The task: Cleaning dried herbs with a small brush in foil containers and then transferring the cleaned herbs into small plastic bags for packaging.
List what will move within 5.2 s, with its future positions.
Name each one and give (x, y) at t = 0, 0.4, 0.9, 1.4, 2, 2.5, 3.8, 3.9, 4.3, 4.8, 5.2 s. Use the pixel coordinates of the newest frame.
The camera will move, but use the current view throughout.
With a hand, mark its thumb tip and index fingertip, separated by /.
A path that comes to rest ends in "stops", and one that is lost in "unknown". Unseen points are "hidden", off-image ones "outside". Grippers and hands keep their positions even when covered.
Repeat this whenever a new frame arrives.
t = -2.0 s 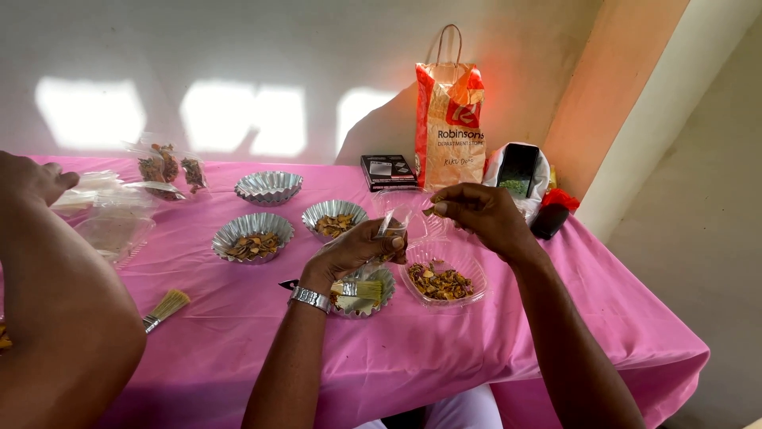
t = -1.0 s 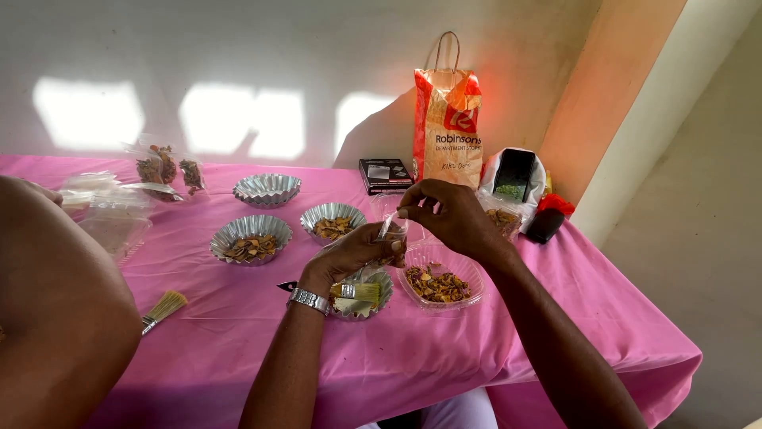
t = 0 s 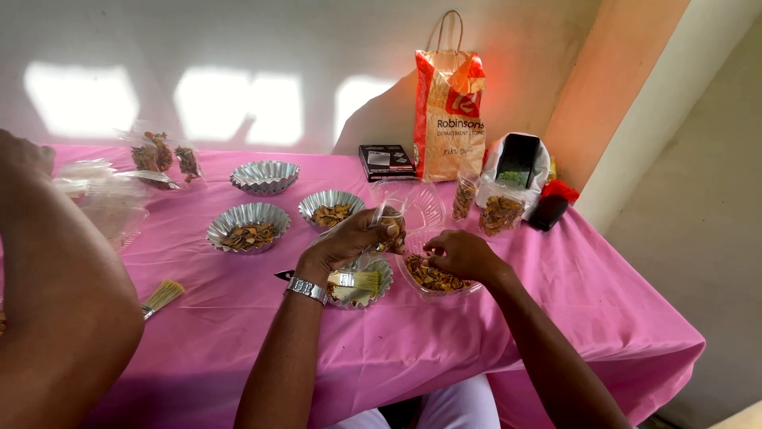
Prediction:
left hand: (400, 228)/(401, 234) (400, 227)/(400, 233) (402, 229)/(401, 236) (403, 229)/(403, 236) (404, 231)/(402, 238) (410, 241)/(408, 233) (408, 238)/(407, 238) (407, 238)/(405, 239) (405, 228)/(403, 233) stops
right hand: (426, 261)/(427, 254) (423, 261)/(422, 258) (436, 215)/(436, 207) (402, 191)/(403, 181) (412, 191)/(410, 183) (378, 207)/(389, 211) (413, 203)/(425, 203) (407, 198)/(418, 200) (417, 189)/(422, 187) (419, 264)/(413, 257) (421, 241)/(416, 243)

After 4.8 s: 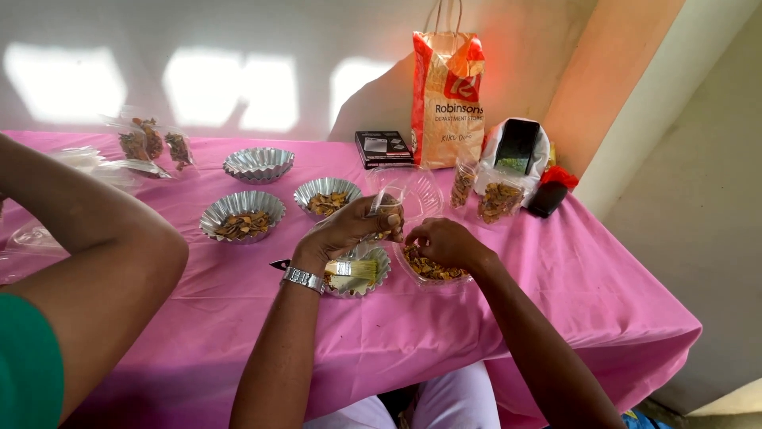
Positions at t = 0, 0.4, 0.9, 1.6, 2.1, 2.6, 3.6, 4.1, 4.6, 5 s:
pinch of dried herbs: hidden hidden hidden hidden hidden hidden (435, 204) (412, 169) (403, 176) (403, 179)
right hand: (416, 253)/(410, 247) (418, 231)/(413, 232) (415, 174)/(410, 168) (424, 189)/(423, 182) (422, 265)/(423, 251) (420, 260)/(424, 256) (433, 207)/(431, 200) (410, 172)/(410, 166) (401, 180)/(399, 173) (402, 181)/(399, 172)

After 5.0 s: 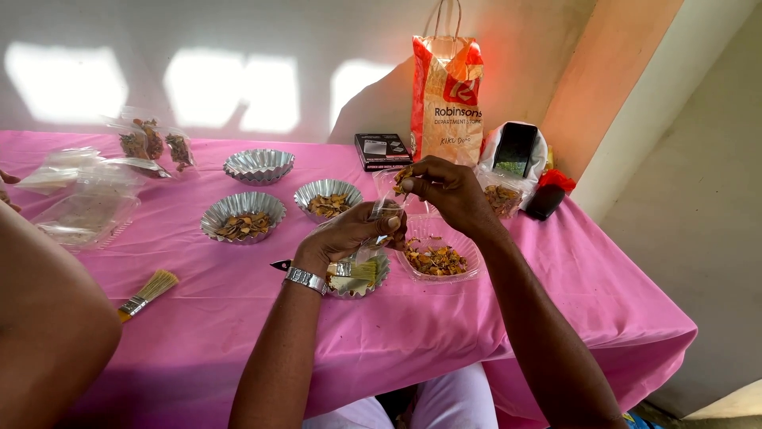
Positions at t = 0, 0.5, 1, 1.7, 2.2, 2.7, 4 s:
small clear plastic bag: (383, 218) (385, 218) (384, 217) (385, 215) (383, 214) (373, 205) (374, 202)
left hand: (401, 222)/(402, 233) (402, 222)/(404, 233) (402, 220)/(405, 234) (403, 220)/(410, 229) (400, 209)/(405, 227) (385, 196)/(400, 202) (385, 197)/(399, 203)
right hand: (402, 182)/(398, 174) (405, 185)/(400, 183) (401, 185)/(395, 181) (400, 186)/(389, 181) (399, 183)/(393, 176) (439, 242)/(431, 235) (473, 293)/(469, 285)

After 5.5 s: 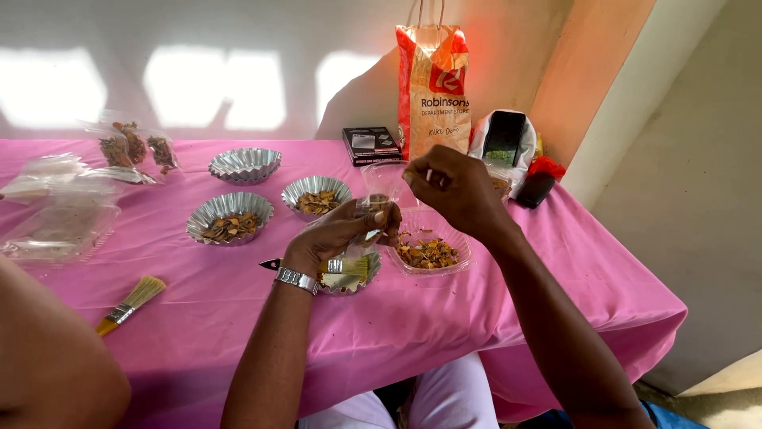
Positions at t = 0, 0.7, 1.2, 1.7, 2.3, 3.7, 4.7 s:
left hand: (387, 212)/(395, 221) (393, 224)/(392, 232) (391, 219)/(401, 226) (378, 215)/(402, 225) (380, 183)/(399, 183) (387, 177)/(404, 200) (375, 171)/(395, 166)
right hand: (409, 180)/(410, 175) (392, 188)/(386, 192) (384, 193)/(383, 193) (391, 220)/(387, 209) (379, 236)/(368, 216) (379, 229)/(375, 215) (375, 215)/(368, 204)

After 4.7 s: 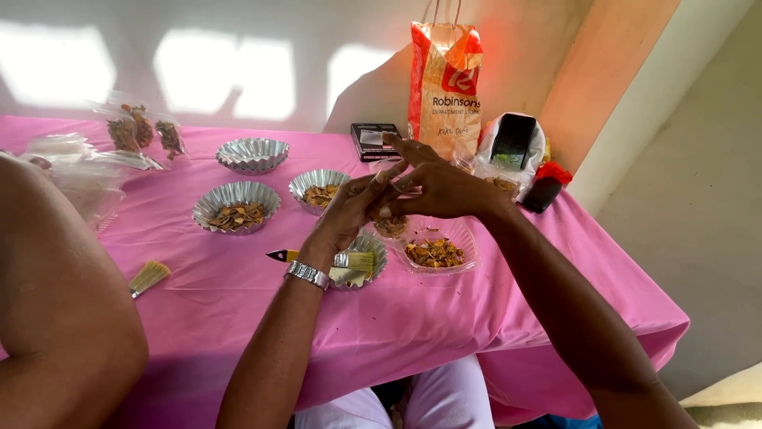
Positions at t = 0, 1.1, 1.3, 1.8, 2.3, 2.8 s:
small clear plastic bag: (389, 216) (388, 213) (387, 213) (390, 216) (392, 213) (413, 182)
left hand: (390, 170)/(409, 165) (387, 172)/(398, 182) (386, 172)/(393, 192) (397, 173)/(404, 190) stops
right hand: (386, 215)/(379, 203) (395, 222)/(381, 204) (390, 218)/(378, 202) (400, 220)/(385, 207) (398, 211)/(391, 207) (427, 165)/(428, 169)

